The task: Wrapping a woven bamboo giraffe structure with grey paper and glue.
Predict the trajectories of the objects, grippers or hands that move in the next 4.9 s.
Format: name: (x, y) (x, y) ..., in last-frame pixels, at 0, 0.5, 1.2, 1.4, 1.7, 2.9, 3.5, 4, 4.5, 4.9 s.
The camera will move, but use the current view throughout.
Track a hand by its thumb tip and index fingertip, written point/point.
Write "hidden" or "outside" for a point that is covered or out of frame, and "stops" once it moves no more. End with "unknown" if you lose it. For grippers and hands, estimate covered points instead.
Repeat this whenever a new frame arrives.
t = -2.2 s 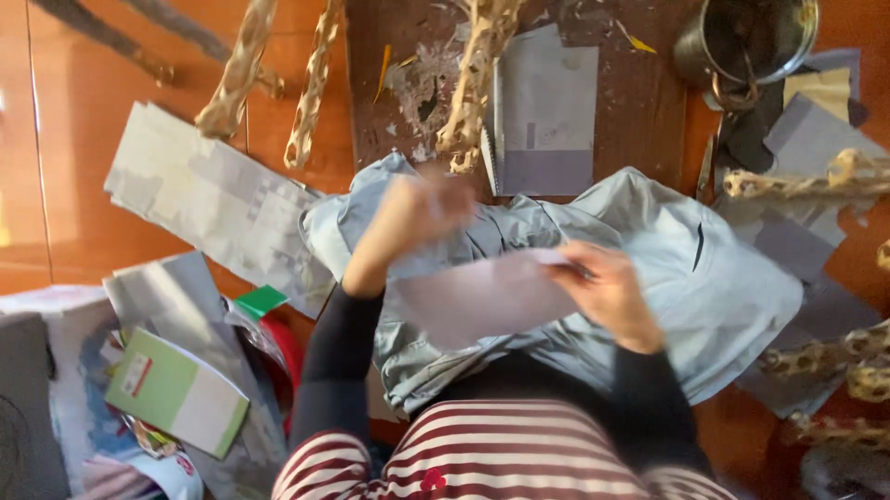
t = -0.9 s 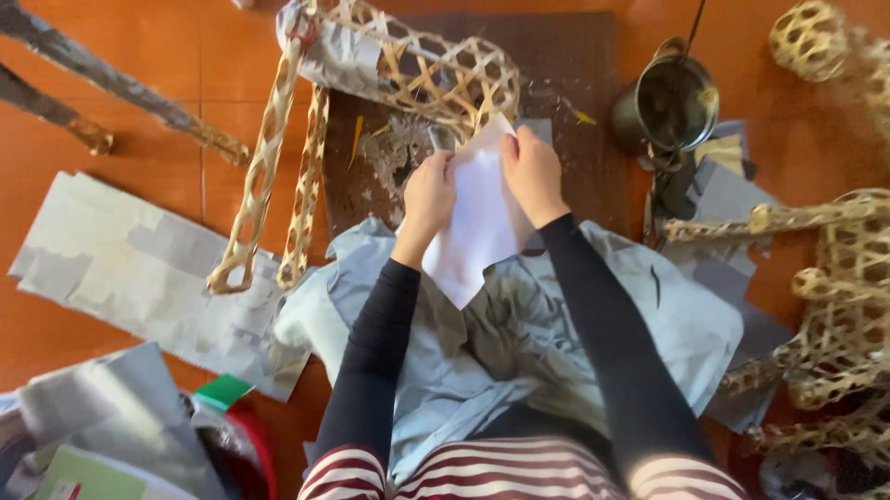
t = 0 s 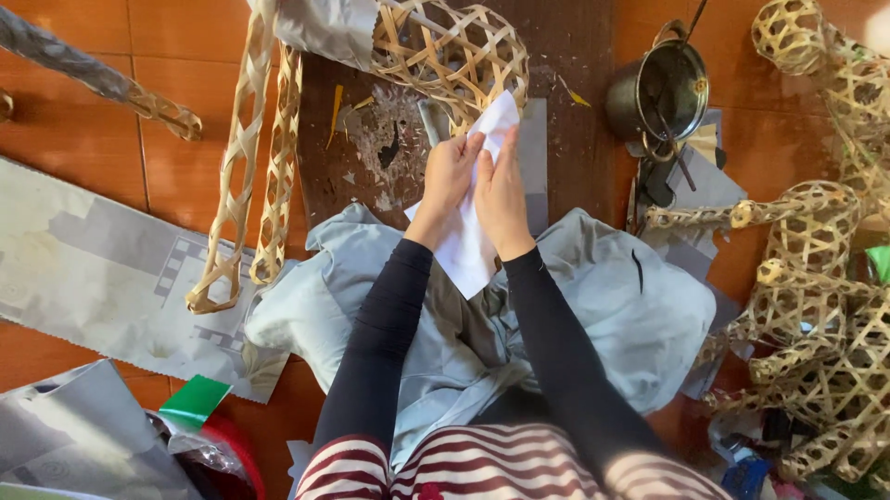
woven bamboo giraffe frame: (431, 58) (438, 66) (448, 71) (458, 70) (481, 87) (329, 166) (345, 165) (342, 169) stops
white-backed paper sheet: (470, 222) (475, 207) (490, 168) (489, 172) (499, 188) stops
left hand: (481, 135)/(474, 157) (474, 133)/(464, 134) (506, 203)/(473, 149) (503, 212)/(470, 150) (522, 204)/(487, 150) (498, 194)/(504, 199) (500, 192)/(503, 199) (497, 194)/(502, 203) (500, 193)/(504, 204) (506, 195)/(508, 201)
right hand: (483, 155)/(513, 127) (490, 147)/(489, 136) (514, 134)/(488, 141) (491, 121)/(531, 110) (533, 141)/(533, 154) (534, 259)/(533, 249) (479, 275)/(471, 282) (493, 273)/(485, 276) (481, 276)/(477, 275) (479, 275)/(472, 263)

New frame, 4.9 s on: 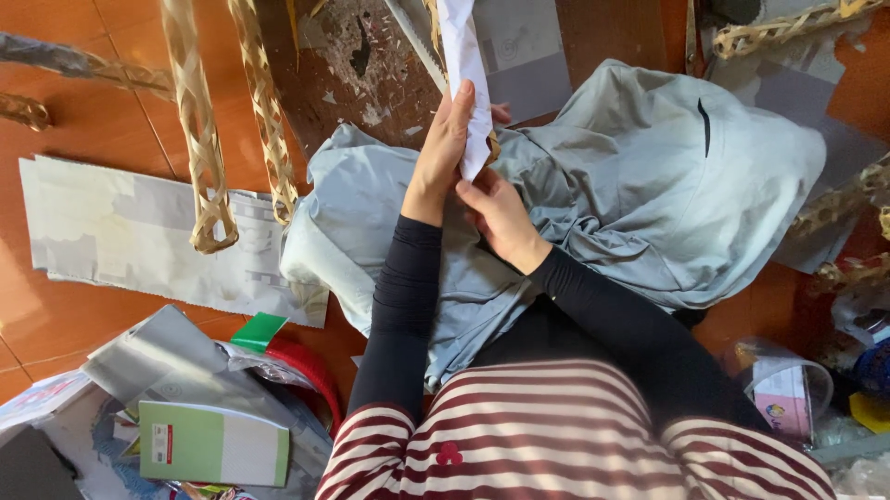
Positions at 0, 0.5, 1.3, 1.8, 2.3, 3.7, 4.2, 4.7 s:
woven bamboo giraffe frame: (193, 111) (193, 112) (192, 114) (191, 119) (191, 123) (193, 122) outside outside
white-backed paper sheet: (467, 69) (463, 71) (465, 74) (465, 72) (465, 73) (468, 70) (435, 49) (392, 45)
left hand: (463, 83)/(485, 88) (460, 86)/(485, 93) (462, 85)/(482, 92) (460, 83)/(480, 91) (460, 85)/(478, 92) (460, 81)/(486, 96) (432, 89)/(469, 100) (390, 84)/(428, 90)
right hand: (462, 185)/(459, 173) (469, 176)/(461, 170) (479, 178)/(491, 176) (473, 179)/(493, 157) (474, 173)/(495, 161) (479, 168)/(496, 137) (608, 37)/(614, 20) outside

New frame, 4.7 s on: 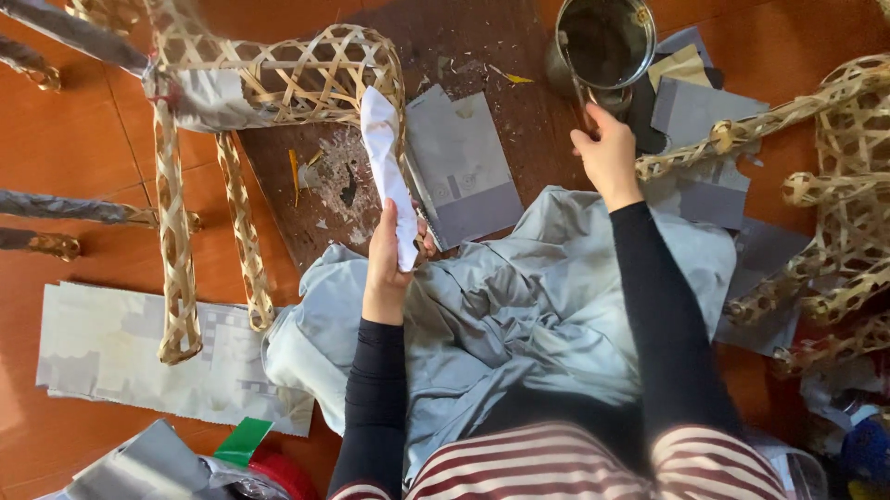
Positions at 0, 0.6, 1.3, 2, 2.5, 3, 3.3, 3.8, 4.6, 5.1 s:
woven bamboo giraffe frame: (292, 86) (303, 90) (169, 220) (167, 221) (295, 113) (177, 243) (178, 245) (185, 247) (178, 251) (180, 254)
thin dark glue brush: (581, 100) (530, 163) (497, 213) (474, 168) (457, 134) (662, 107) hidden hidden (627, 99) (627, 99)
right hand: (581, 125)/(587, 102) (537, 171)/(528, 158) (541, 197)/(535, 196) (586, 173)/(576, 172) (504, 155)/(492, 145) (603, 127)/(603, 121) (467, 266)/(473, 263) (458, 261)/(468, 262) (447, 234)/(448, 238) (455, 236)/(466, 235)

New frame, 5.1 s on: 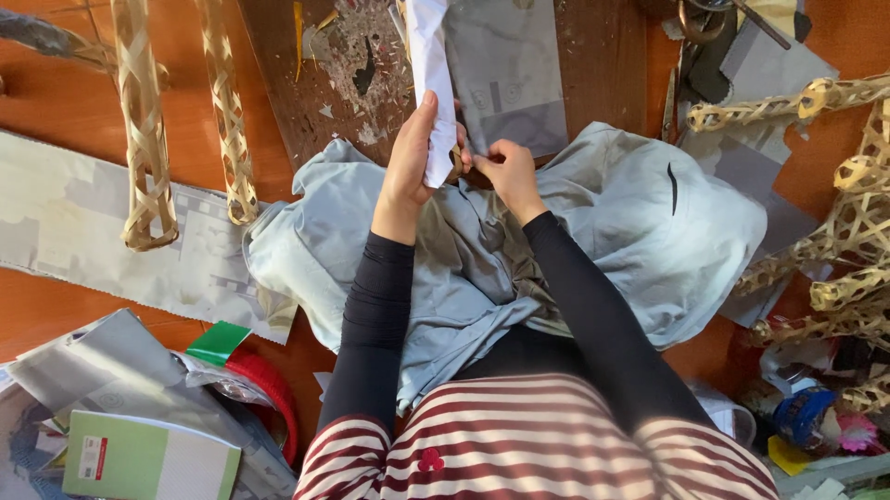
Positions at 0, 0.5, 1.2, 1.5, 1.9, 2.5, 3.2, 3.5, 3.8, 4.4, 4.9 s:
woven bamboo giraffe frame: (142, 118) (147, 122) (149, 126) (140, 116) outside outside outside outside outside outside outside
white-backed paper sheet: (432, 75) (433, 77) (430, 81) (428, 72) (433, 72) (432, 70) (447, 71) outside (469, 177) (466, 168) (471, 177)
grey paper sheet: (512, 75) (512, 75) (512, 75) (503, 56) (507, 42) (519, 123) (359, 375) (416, 169) (399, 92) (411, 61) (408, 66)
left hand: (425, 94)/(457, 104) (428, 94)/(460, 105) (421, 94)/(456, 105) (421, 95)/(454, 104) (430, 105)/(458, 117) (429, 103)/(454, 120) (443, 106)/(471, 126) (438, 113)/(484, 109) (434, 124)/(477, 113) (448, 120)/(480, 119) (466, 143)/(480, 134)
right hand: (473, 157)/(484, 159) (480, 159)/(472, 130) (477, 170)/(471, 146) (498, 113)/(502, 108) (575, 63)/(580, 55) (586, 103)/(595, 91) (488, 284)/(443, 302) (425, 21)/(401, 3) outside outside (434, 6)/outside

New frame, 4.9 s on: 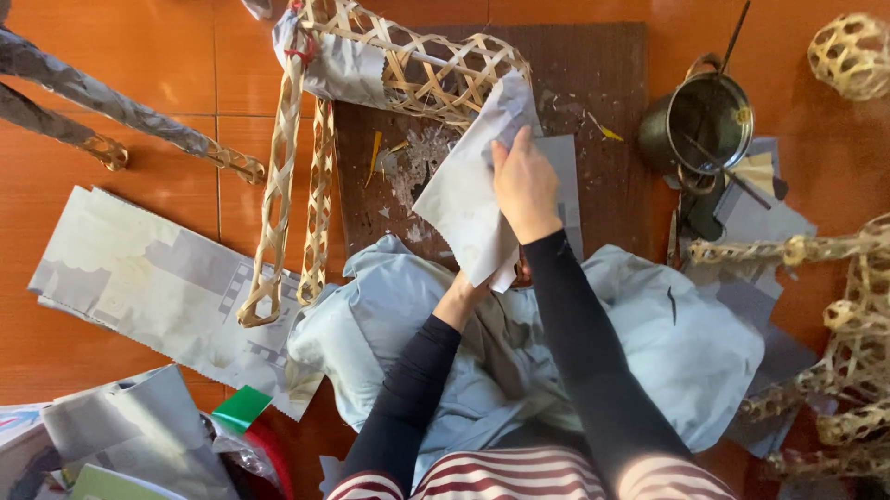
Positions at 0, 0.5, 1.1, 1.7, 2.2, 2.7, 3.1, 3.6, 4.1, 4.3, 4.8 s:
woven bamboo giraffe frame: (424, 76) (427, 81) (431, 86) (429, 85) (437, 88) (431, 96) (434, 98) (438, 113) stops
white-backed paper sheet: (503, 276) (506, 280) (506, 294) (499, 299) (499, 302) (487, 304) (491, 298) stops
grey paper sheet: (476, 187) (481, 194) (482, 202) (477, 217) (492, 208) (513, 149) (513, 162) (514, 179) (513, 205) (519, 207) (512, 205)
left hand: (503, 248)/(514, 241) (504, 246)/(516, 245) (403, 191)/(416, 177) (474, 136)/(467, 148) (464, 149)/(448, 130) (513, 179)/(480, 147) (523, 188)/(477, 142) (527, 188)/(496, 152) (527, 187)/(505, 158) (526, 187)/(506, 158) (518, 187)/(507, 168)
right hand: (497, 145)/(531, 127) (487, 155)/(544, 125) (487, 173)/(537, 132) (483, 181)/(530, 145) (480, 181)/(531, 144) (521, 170)/(491, 170) (545, 175)/(507, 175) (551, 229)/(520, 230) (489, 272)/(478, 258) (497, 285)/(491, 274) (530, 219)/(529, 207)

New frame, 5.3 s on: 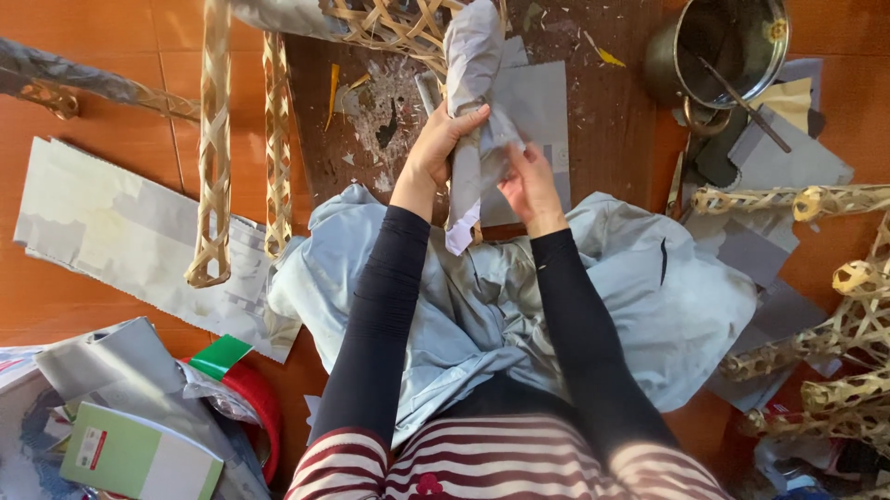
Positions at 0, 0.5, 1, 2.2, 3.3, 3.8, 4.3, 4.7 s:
woven bamboo giraffe frame: (389, 28) (363, 32) (314, 32) (349, 6) (291, 19) (233, 74) (131, 28) (131, 28)
white-backed paper sheet: (460, 233) (469, 229) (472, 227) (476, 213) (462, 167) (618, 33) (644, 16) (644, 16)
grey paper sheet: (473, 128) (474, 124) (474, 86) (470, 76) (462, 54) outside outside outside
thin dark glue brush: (745, 106) (745, 106) (745, 106) (745, 106) (745, 106) (745, 106) (680, 65) (662, 92)
left hand: (485, 110)/(480, 91) (484, 106)/(480, 92) (439, 111)/(476, 110) (483, 188)/(477, 169) (172, 199)/(156, 193) (374, 151)/(345, 125) (467, 172)/(445, 155) (424, 189)/(418, 173)
right hand: (516, 142)/(513, 133) (510, 114)/(501, 128) (441, 116)/(456, 127) (442, 96)/(485, 55) (461, 190)/(471, 146) (608, 92)/(627, 61) (671, 112)/(692, 78) (662, 125)/(699, 90)

